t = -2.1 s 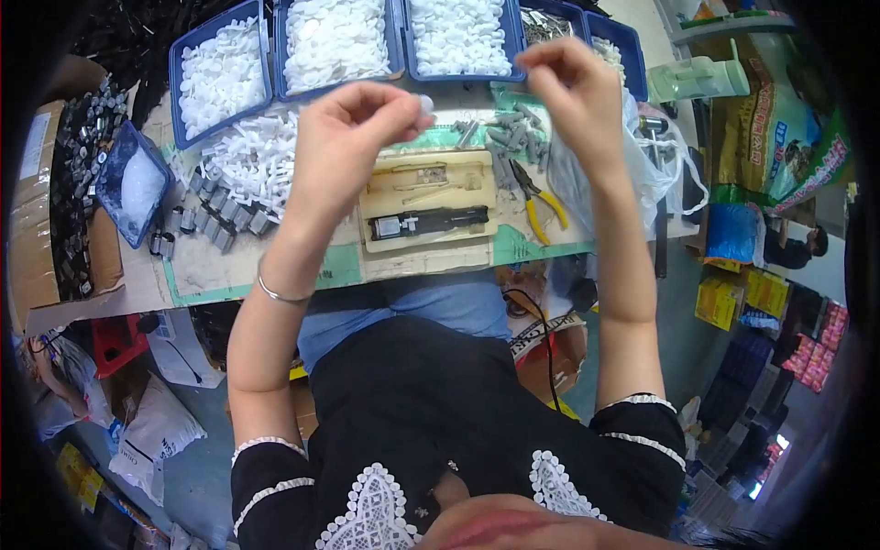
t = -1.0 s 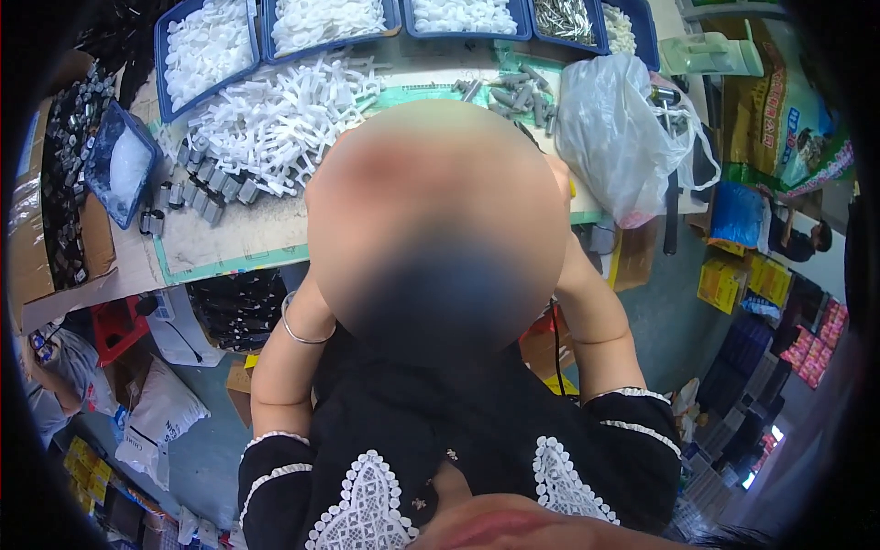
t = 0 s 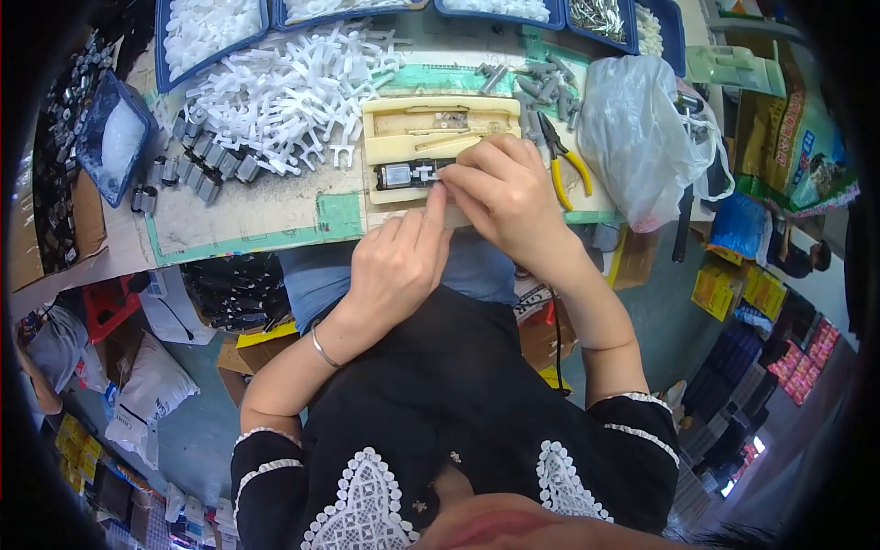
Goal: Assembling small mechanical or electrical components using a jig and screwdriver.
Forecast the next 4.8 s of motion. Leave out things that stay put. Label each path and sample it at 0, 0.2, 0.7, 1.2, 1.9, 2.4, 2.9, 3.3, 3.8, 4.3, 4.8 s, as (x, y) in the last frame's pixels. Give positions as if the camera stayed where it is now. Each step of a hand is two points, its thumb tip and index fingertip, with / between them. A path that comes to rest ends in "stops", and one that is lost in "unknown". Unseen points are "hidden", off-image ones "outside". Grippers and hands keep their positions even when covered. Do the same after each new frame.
small white plastic gear: hidden hidden hidden hidden (435, 127) (447, 158) (456, 183) (447, 175) stops
thin metal pin: hidden hidden hidden (569, 20) (445, 132) (456, 163) (464, 187) (454, 178) (455, 176) hidden hidden
left hand: (439, 235)/(439, 185) (409, 214)/(401, 170) (272, 57)/(259, 39) outside (412, 127)/(434, 110) (438, 187)/(428, 126) (444, 197)/(442, 127) (423, 216)/(432, 185) (435, 225)/(445, 189) (401, 222)/(412, 187) (338, 173)/(342, 155)
right hand: (457, 193)/(455, 175) (515, 133)/(517, 103) (580, 7)/(585, 9) (581, 15)/(586, 11) (455, 150)/(487, 154) (462, 182)/(478, 173) (477, 190)/(481, 175) (471, 184)/(476, 175) (475, 184)/(472, 172) (472, 184)/(471, 164) (508, 81)/(492, 73)

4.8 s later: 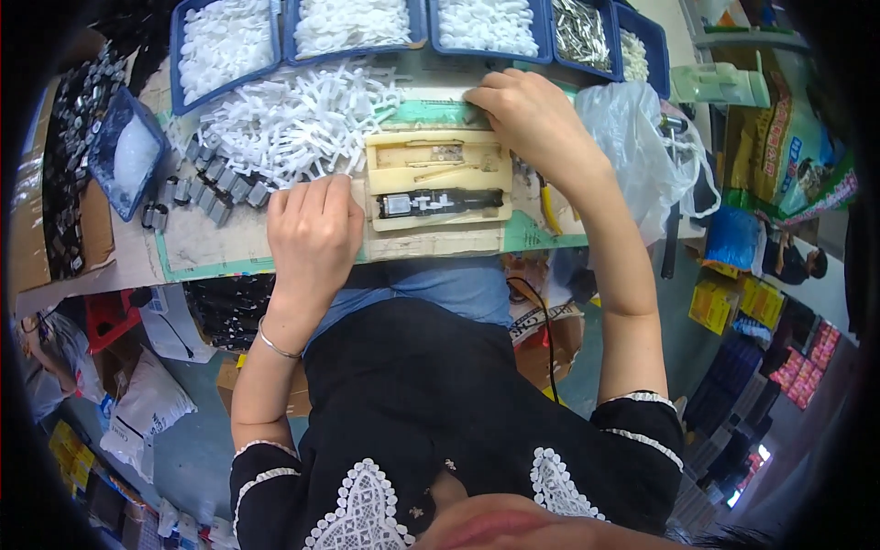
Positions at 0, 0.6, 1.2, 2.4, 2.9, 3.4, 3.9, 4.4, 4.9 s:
small grey plastic cylinder: hidden (468, 92) (448, 93) (396, 184) (431, 170) (408, 169) (364, 166) (392, 159) (423, 197)
white forked plastic rod: hidden hidden hidden (363, 182) (150, 152) (205, 158) (288, 171) (356, 161) (400, 197)
left hand: (341, 200)/(345, 182) (224, 187)/(219, 173) (146, 157)/(146, 151) (330, 183)/(338, 167) (140, 172)/(140, 164) (135, 158)/(135, 153) (255, 183)/(255, 160) (325, 163)/(330, 148) (387, 210)/(385, 185)
right hand: (499, 111)/(484, 103) (485, 101)/(478, 84) (467, 115)/(467, 87) (417, 218)/(415, 173) (449, 207)/(448, 164) (435, 203)/(429, 158) (393, 203)/(387, 151) (414, 200)/(408, 154) (442, 232)/(440, 194)

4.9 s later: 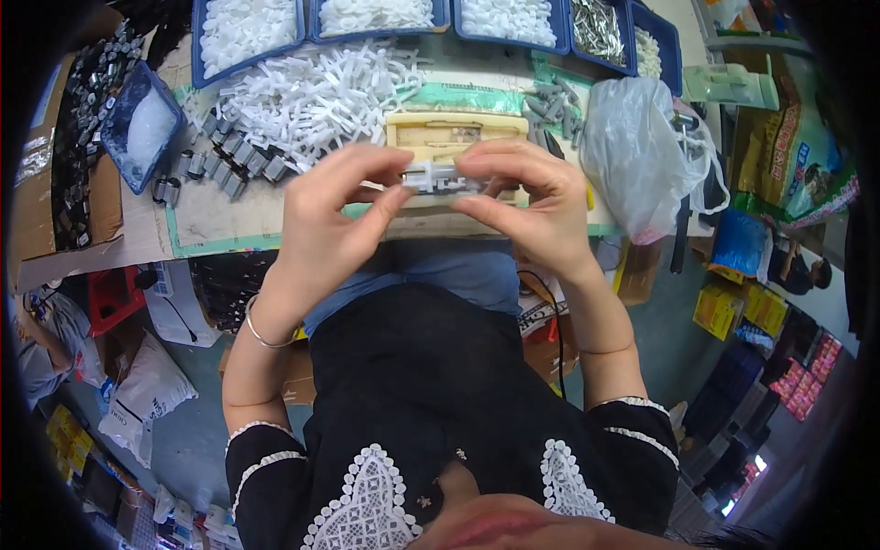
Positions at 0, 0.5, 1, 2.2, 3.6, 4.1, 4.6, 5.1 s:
black plastic housing cover: hidden hidden hidden hidden (462, 141) (472, 136) (463, 179) (465, 179)
small mallet with yellow tip: (683, 223) (683, 223) (683, 223) (683, 223) (683, 223) (683, 223) (681, 144) (631, 214)
small grey plastic cylinder: (445, 172) (478, 207) (491, 184) (493, 182) (493, 182) (493, 182) hidden hidden
white forked plastic rod: (421, 173) (456, 208) (467, 178) (466, 181) (466, 181) (466, 181) hidden hidden
left hand: (407, 186)/(406, 162) (441, 224)/(450, 201) (436, 210)/(442, 187) outside (437, 153)/(417, 81) (420, 159)/(435, 134) (442, 195)/(449, 175) (449, 193)/(451, 178)
right hand: (460, 210)/(460, 172) (490, 240)/(494, 208) (504, 208)/(507, 184) (524, 177)/(529, 157) (489, 168)/(492, 118) (713, 155)/(703, 128) (684, 133)/(700, 132) (641, 205)/(636, 181)

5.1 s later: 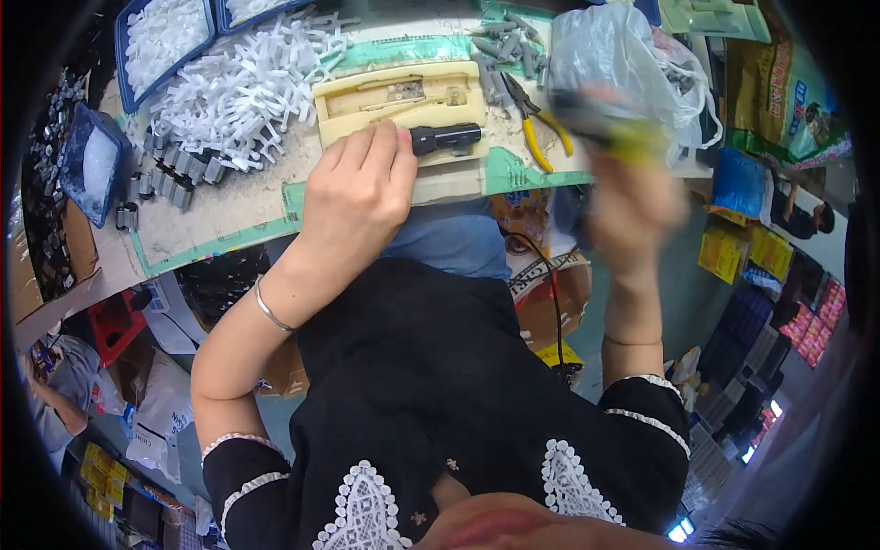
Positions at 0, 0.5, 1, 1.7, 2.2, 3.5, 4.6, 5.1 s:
black housing half with motor: hidden hidden hidden hidden hidden (393, 159) (302, 280) hidden
black plastic housing cover: (417, 140) (421, 138) (419, 138) (380, 140) (367, 149) (398, 150) (303, 277) hidden
small mallet with yellow tip: (619, 158) (556, 171) (578, 152) (449, 163) (421, 141) (678, 156) stops
yellow-handled pliers: (529, 111) (529, 111) (529, 111) (529, 111) (529, 111) (543, 130) (533, 156) (506, 92)
left hand: (402, 158)/(400, 142) (402, 149)/(395, 142) (405, 157)/(405, 130) (413, 211)/(409, 212) (411, 212)/(411, 208) (393, 140)/(410, 108) (298, 289)/(314, 279) (295, 349)/(285, 343)
right hand: (627, 146)/(618, 117) (506, 159)/(504, 119) (542, 137)/(538, 131) (408, 159)/(403, 121) (347, 140)/(354, 113) (529, 145)/(545, 148) (528, 180)/(544, 183) (508, 121)/(529, 106)

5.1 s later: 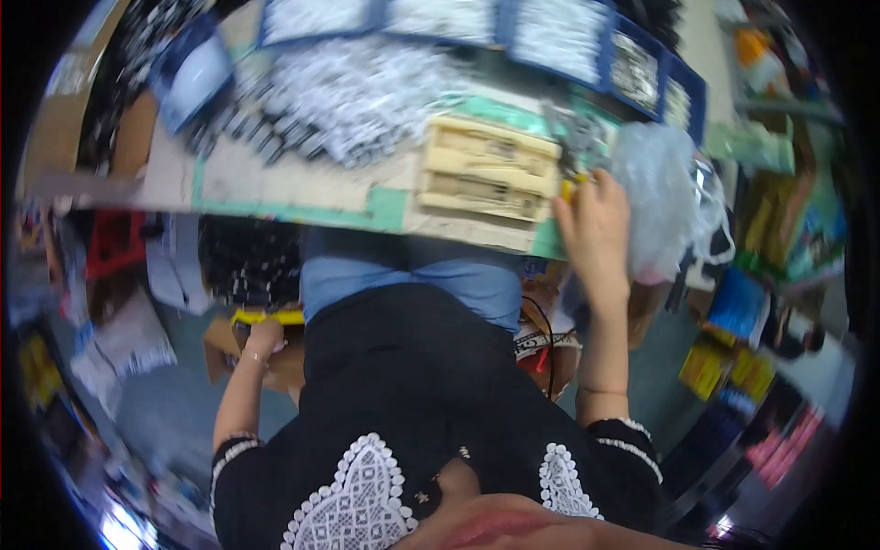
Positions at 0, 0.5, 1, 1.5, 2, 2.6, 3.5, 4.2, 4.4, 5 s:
black plastic housing half: hidden hidden hidden outside (421, 76) (500, 191) hidden (490, 192) stops
black plastic housing cover: hidden hidden hidden outside (505, 80) (507, 100) stops
small silver motor: hidden hidden hidden hidden hidden hidden (337, 126) (455, 185) stops
left hand: (284, 341)/(275, 333) (299, 340)/(295, 332) (301, 274)/(293, 265) (432, 132)/(438, 105) (416, 53)/(423, 38) (477, 181)/(478, 172) (331, 144)/(331, 123) (444, 203)/(441, 188) (488, 147)/(486, 127) (552, 34)/(548, 30)
right hand: (563, 199)/(582, 192) (636, 42)/(647, 34) outside outside (542, 97)/(539, 87) (513, 209)/(515, 193) unknown

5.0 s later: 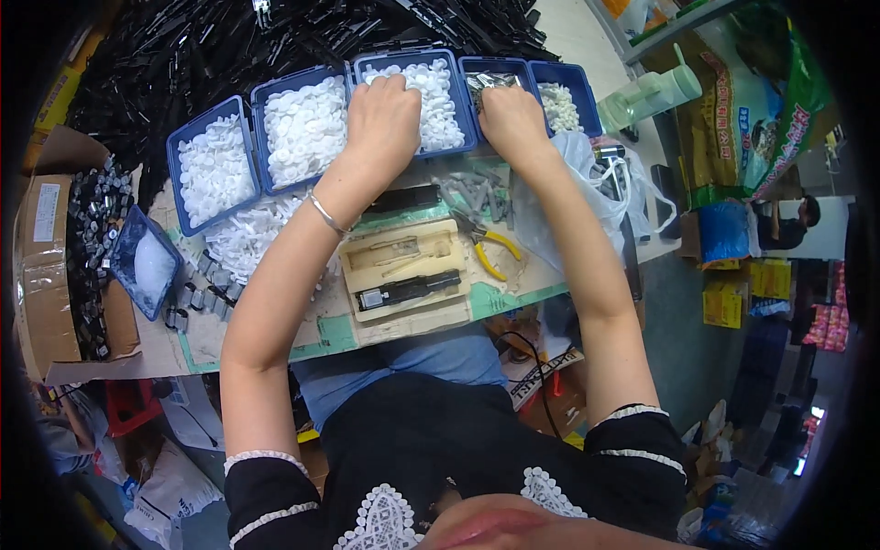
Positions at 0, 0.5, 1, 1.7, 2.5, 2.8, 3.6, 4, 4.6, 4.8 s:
small white plastic gear: hidden (394, 120) (380, 208) (375, 227) (392, 268) (409, 320) (393, 294) (395, 292) hidden hidden
left hand: (410, 115)/(405, 112) (390, 114)/(390, 117) (363, 210)/(374, 206) (359, 231)/(372, 230) (381, 276)/(384, 266) (398, 338)/(403, 321) (391, 318)/(394, 300) (382, 326)/(393, 305) (404, 307)/(391, 313) (387, 283)/(371, 285)
right hand: (490, 111)/(492, 110) (486, 107)/(487, 102) (500, 99)/(499, 98) (512, 97)/(508, 87) (408, 278)/(418, 275) (421, 323)/(424, 311) (410, 290)/(411, 281) (411, 288)/(406, 280) (462, 169)/(468, 157) (501, 109)/(504, 100)

